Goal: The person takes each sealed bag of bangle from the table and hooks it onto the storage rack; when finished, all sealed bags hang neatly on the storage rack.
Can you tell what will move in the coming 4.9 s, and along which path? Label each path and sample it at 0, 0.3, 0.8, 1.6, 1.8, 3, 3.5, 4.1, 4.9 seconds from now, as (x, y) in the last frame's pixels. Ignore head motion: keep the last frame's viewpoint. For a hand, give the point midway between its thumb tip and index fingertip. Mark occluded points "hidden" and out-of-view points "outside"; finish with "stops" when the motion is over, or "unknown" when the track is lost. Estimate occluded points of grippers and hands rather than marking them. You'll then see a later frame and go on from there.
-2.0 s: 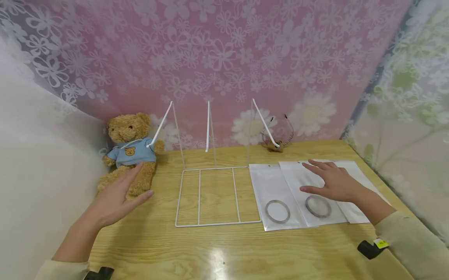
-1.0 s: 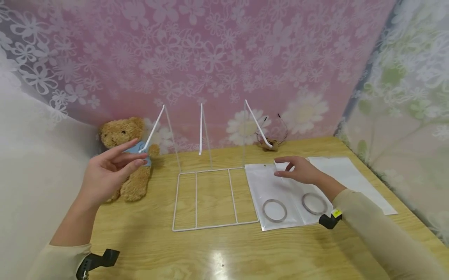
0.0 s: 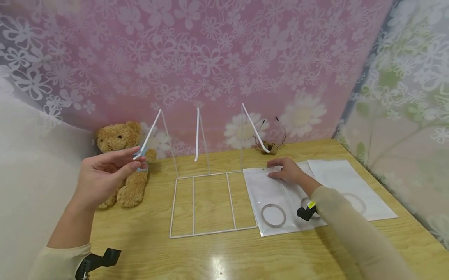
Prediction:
translucent sealed bag with brownish bangle: (270, 199) (270, 199) (270, 199) (270, 199) (270, 198) (271, 192) (275, 185) (274, 192) (241, 205)
right hand: (271, 169) (270, 169) (270, 172) (271, 166) (272, 164) (282, 154) (293, 154) (296, 156) (253, 166)

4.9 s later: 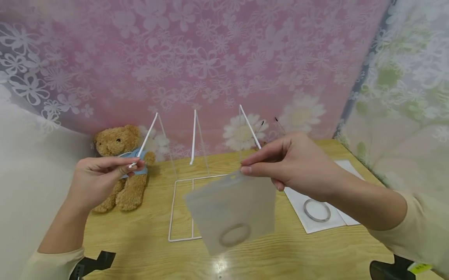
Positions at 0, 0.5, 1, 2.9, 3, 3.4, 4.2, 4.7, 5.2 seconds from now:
translucent sealed bag with brownish bangle: (234, 209) (205, 204) (178, 209) (149, 186) (148, 186) (150, 182) (156, 170) (159, 161) (161, 156)
right hand: (248, 169) (211, 168) (183, 170) (140, 157) (140, 156) (143, 154) (153, 142) (158, 134) (160, 126)

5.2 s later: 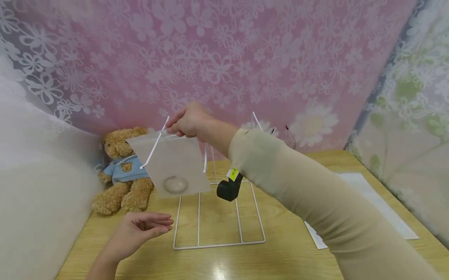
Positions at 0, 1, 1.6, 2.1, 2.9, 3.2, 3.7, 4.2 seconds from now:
translucent sealed bag with brownish bangle: (173, 162) (173, 151) (172, 151) (174, 148) stops
left hand: (174, 224) (187, 234) stops
right hand: (172, 130) (176, 123) (176, 119) (171, 112) (177, 111) (189, 115) (210, 131) (240, 143)

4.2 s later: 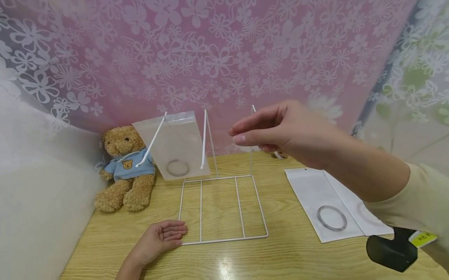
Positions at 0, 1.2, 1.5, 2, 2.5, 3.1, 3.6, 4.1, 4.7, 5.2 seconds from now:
right hand: (239, 138) (305, 180) (311, 185) (307, 181) (306, 177) (308, 172) (311, 167) (310, 168) (313, 170) (314, 172)

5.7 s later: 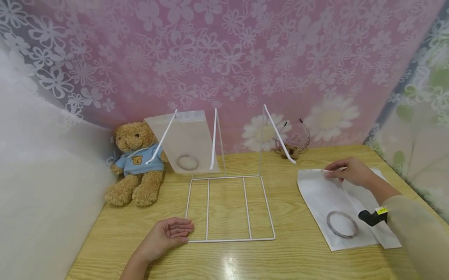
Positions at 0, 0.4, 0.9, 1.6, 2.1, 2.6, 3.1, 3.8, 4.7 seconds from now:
translucent sealed bag with dark gray bangle: (335, 207) (333, 204) (328, 200) (327, 190) (325, 178) (332, 191) (321, 199) (282, 209) (242, 194)
right hand: (328, 172) (331, 169) (332, 165) (348, 155) (358, 154) (366, 156) (359, 163) (307, 176) (247, 166)

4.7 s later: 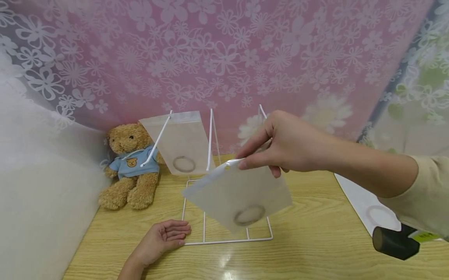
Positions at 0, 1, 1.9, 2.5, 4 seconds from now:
translucent sealed bag with dark gray bangle: (239, 194) (224, 190) (218, 178) (215, 165) (214, 145)
right hand: (244, 167) (222, 166) (227, 152) (226, 140) (226, 118)

